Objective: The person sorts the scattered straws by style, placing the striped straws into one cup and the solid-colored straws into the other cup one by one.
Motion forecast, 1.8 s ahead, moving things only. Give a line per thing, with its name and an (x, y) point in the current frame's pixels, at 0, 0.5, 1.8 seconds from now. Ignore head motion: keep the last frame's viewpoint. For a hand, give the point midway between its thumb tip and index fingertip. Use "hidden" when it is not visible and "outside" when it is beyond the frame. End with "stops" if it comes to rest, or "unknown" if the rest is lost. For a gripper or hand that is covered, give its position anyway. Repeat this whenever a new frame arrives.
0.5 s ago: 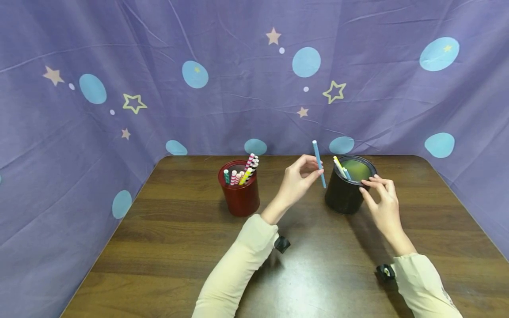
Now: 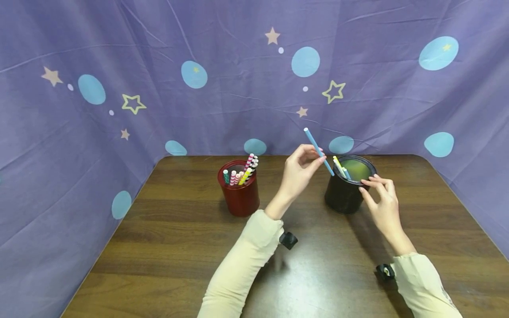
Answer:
solid blue straw: (320, 152) (324, 153) (342, 172)
left hand: (316, 155) (321, 153) (330, 166)

